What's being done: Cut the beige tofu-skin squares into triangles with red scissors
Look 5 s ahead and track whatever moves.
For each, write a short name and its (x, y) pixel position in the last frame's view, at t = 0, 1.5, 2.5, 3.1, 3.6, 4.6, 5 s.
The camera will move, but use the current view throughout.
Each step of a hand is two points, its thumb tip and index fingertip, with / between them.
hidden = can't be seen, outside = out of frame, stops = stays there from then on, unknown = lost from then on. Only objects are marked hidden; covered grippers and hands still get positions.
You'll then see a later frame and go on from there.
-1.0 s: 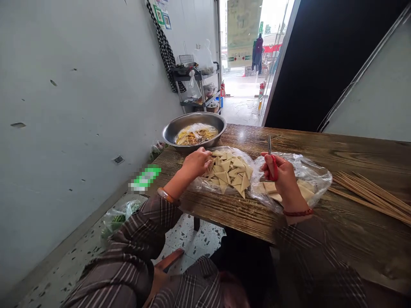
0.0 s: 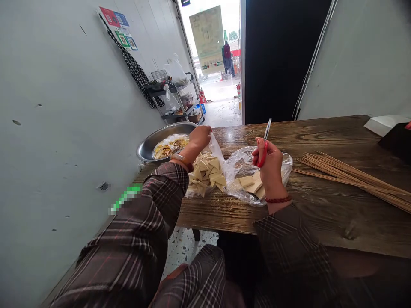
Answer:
red-handled scissors: (264, 147) (258, 154) (259, 154) (260, 154) (258, 156) (275, 178) (283, 188)
plastic bag of tofu-skin triangles: (205, 170) (199, 171) (200, 172) (200, 171) (201, 176) (198, 175) (198, 175)
left hand: (209, 135)/(212, 134) (227, 174)/(229, 171) (216, 167)/(218, 162) (209, 183)/(208, 187) (218, 202)/(216, 203) (238, 196)/(242, 183) (243, 217)/(240, 213)
right hand: (258, 139)/(254, 142) (250, 148)/(249, 149) stops

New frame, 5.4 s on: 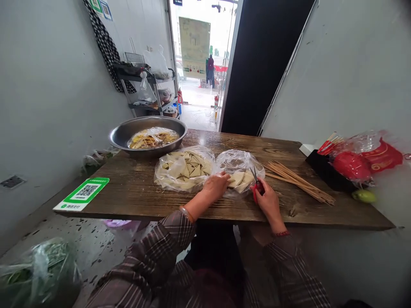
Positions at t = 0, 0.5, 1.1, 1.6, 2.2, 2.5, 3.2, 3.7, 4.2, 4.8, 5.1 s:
red-handled scissors: (256, 184) (257, 184) (256, 185) (261, 183) (241, 170) (238, 176) (221, 155) (215, 163) (211, 167) stops
beige tofu-skin sheet: hidden hidden (232, 180) (227, 164) (227, 171) (226, 176) (193, 153) (193, 140) (199, 151) (199, 153) (197, 156)
left hand: (227, 181)/(227, 182) (224, 184)/(223, 180) (228, 187)/(226, 180) (221, 170)/(224, 168) (219, 176)/(226, 170) (219, 187)/(225, 179) (195, 156)/(194, 156) (195, 144)/(192, 145) (200, 154)/(197, 155) (201, 155)/(197, 158) (199, 152)/(198, 158)
right hand: (252, 185)/(256, 177) (253, 186)/(257, 177) (252, 186)/(257, 178) (255, 184)/(262, 177) (234, 170)/(236, 165) (228, 176)/(234, 169) (212, 157)/(213, 149) (209, 168)/(208, 158) (206, 171)/(204, 164) (208, 173)/(206, 168) (208, 174)/(206, 169)

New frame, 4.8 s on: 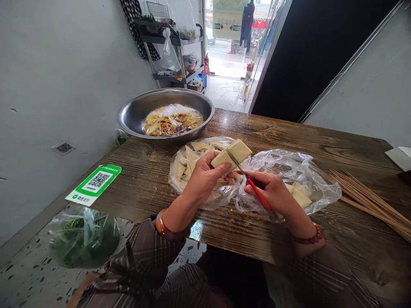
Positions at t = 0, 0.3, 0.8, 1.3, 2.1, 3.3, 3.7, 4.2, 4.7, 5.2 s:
beige tofu-skin sheet: (231, 157) (228, 162) (230, 169) (226, 162) (228, 160) (229, 156) (230, 157) (229, 156) (230, 159) (233, 162)
left hand: (236, 164)/(227, 162) (234, 159)/(229, 163) (238, 165)/(235, 168) (228, 156)/(230, 158) (234, 160)/(227, 157) (234, 159)/(225, 159) (235, 161)/(227, 161) (234, 161)/(226, 161) (232, 158)/(227, 166) (235, 161)/(228, 171)
right hand: (241, 187)/(236, 175) (241, 188)/(236, 175) (241, 187)/(238, 187) (246, 182)/(239, 169) (243, 185)/(238, 171) (242, 190)/(234, 181) (243, 189)/(234, 181) (240, 190)/(234, 182) (239, 192)/(234, 180) (239, 190)/(234, 184)

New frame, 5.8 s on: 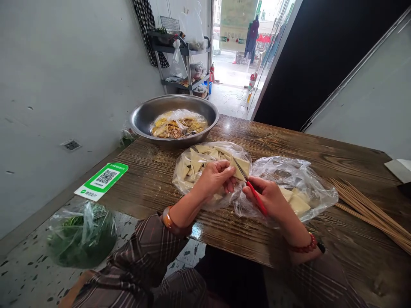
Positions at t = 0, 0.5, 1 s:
red-handled scissors: (249, 184) (248, 185) (263, 174)
left hand: (241, 168)/(234, 177) (242, 169)/(235, 178) (222, 160)/(226, 152)
right hand: (238, 190)/(243, 194) (239, 189)/(242, 194) (256, 174)/(248, 171)

